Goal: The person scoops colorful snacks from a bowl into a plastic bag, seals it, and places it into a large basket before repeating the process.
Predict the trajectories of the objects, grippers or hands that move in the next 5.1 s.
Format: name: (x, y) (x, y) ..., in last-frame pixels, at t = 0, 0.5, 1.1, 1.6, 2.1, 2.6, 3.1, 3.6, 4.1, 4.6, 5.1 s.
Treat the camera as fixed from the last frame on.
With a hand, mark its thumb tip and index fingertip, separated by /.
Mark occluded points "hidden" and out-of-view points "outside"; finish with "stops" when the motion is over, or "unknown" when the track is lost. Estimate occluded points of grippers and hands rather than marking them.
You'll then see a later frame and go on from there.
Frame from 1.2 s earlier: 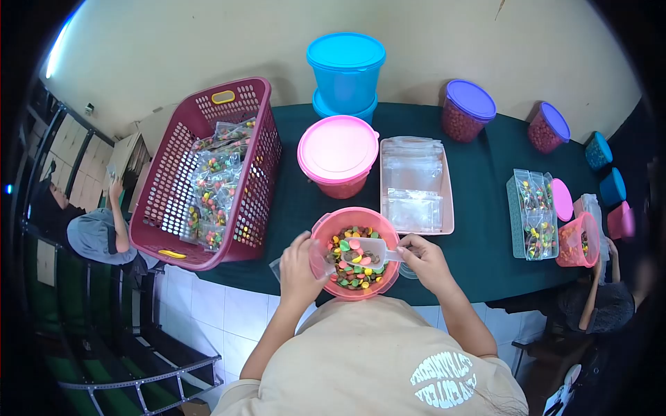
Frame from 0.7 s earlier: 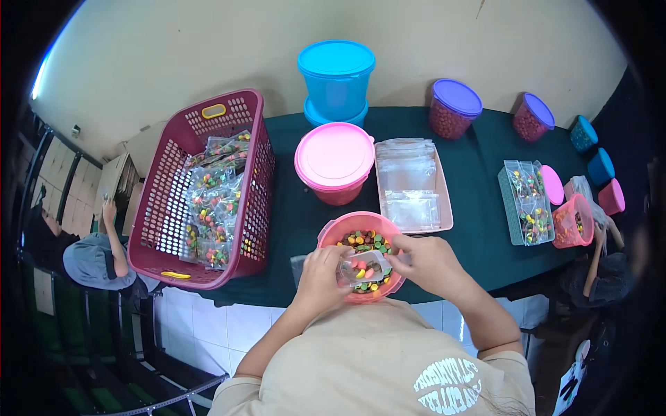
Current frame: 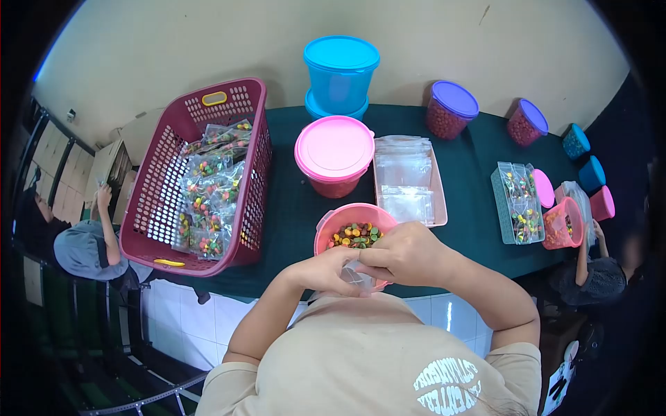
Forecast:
translucent plastic scoop: (359, 271) (403, 245) (359, 250) (367, 274) (376, 262) (371, 257) (349, 256) (360, 238) (371, 267) (374, 267) (372, 251)
small clear plastic bag: (346, 278) (320, 276) (317, 279) (319, 273) (318, 269) (334, 269) (323, 270) (315, 263) (319, 264) stops
left hand: (362, 301)/(380, 272) (338, 292)/(339, 258) (340, 279)/(314, 261) (338, 276)/(312, 254) (335, 275)/(317, 246) (350, 281)/(347, 245) (337, 283)/(354, 257) (333, 272)/(323, 245) (337, 271)/(320, 247) (339, 273)/(319, 247) (338, 278)/(317, 245)
right hand: (364, 272)/(377, 263) (421, 250)/(434, 237) (380, 257)/(377, 256) (383, 270)/(377, 268) (392, 250)/(395, 250) (386, 247)/(396, 246) (368, 263)/(371, 261) (369, 247)/(364, 242) (390, 273)/(385, 270) (383, 261)/(382, 253) (389, 240)/(393, 230)

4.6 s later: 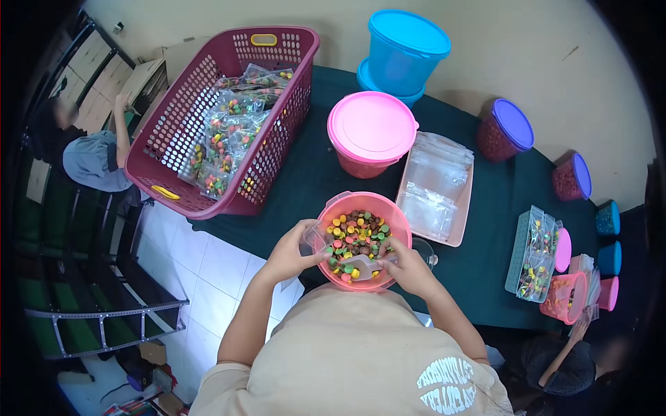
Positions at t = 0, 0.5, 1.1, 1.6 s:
translucent plastic scoop: (367, 266) (372, 248) (368, 260) (423, 262)
small clear plastic bag: (311, 244) (313, 246) (324, 261) (323, 251)
left hand: (330, 259)/(319, 224) (326, 263)/(317, 223) (345, 276)/(359, 240) (317, 259)/(355, 237)
right hand: (380, 263)/(382, 255) (394, 244)/(402, 235) (378, 256)/(388, 242) (449, 282)/(461, 275)

